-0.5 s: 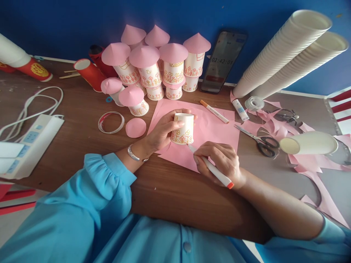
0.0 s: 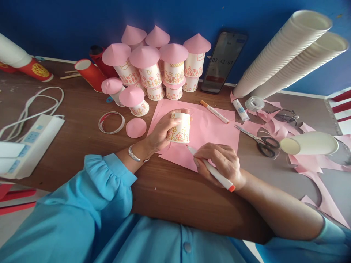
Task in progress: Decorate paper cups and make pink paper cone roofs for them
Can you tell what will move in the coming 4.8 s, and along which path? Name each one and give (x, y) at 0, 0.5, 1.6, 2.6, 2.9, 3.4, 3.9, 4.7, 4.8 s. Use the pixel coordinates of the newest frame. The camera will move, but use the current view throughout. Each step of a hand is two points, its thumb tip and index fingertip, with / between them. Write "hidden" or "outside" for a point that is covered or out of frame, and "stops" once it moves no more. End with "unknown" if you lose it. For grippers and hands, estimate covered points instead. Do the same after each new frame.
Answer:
left hand: (182, 118)/(189, 113) (186, 120)/(189, 112) (188, 124)/(192, 114) (180, 120)/(187, 113) (181, 121)/(187, 114) (189, 125)/(188, 115) (190, 127)/(190, 115) (188, 125)/(187, 114) (188, 125)/(187, 115)

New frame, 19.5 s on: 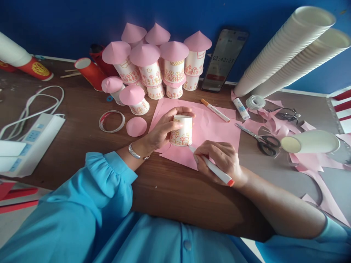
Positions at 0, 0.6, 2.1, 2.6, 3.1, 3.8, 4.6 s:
left hand: (183, 125)/(190, 112) (190, 128)/(187, 111) (187, 130)/(189, 113) (188, 130)/(189, 114) (187, 130)/(189, 114) (187, 130)/(189, 114) (188, 127)/(189, 110)
right hand: (198, 153)/(197, 159) (201, 154)/(199, 160) (193, 156)/(193, 162) (195, 155)/(195, 161) (197, 154)/(196, 160) (196, 155)/(197, 161) (201, 151)/(201, 152)

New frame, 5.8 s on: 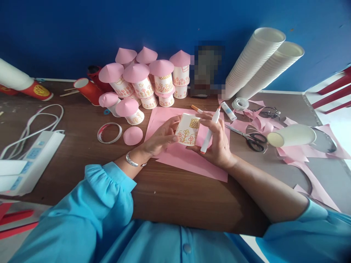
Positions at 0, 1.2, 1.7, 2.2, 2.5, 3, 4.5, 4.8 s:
white paper cup with flower drawings: (188, 130) (184, 125) (182, 123) (181, 122) (179, 121) (181, 124) stops
white marker with red end: (211, 130) (217, 129) (214, 131) (212, 132) (212, 133) (208, 134) (209, 161) (209, 159)
left hand: (180, 139)/(187, 120) (186, 141)/(185, 119) (186, 138)/(183, 118) (183, 137)/(183, 119) (178, 133)/(184, 121) (182, 138)/(187, 118) (188, 142)/(184, 123) (189, 141)/(184, 124)
right hand: (186, 147)/(197, 122) (199, 138)/(208, 116) (197, 140)/(200, 122) (198, 137)/(199, 124) (196, 138)/(199, 128) (193, 139)/(195, 130) (193, 154)/(194, 149) (194, 151)/(193, 147)

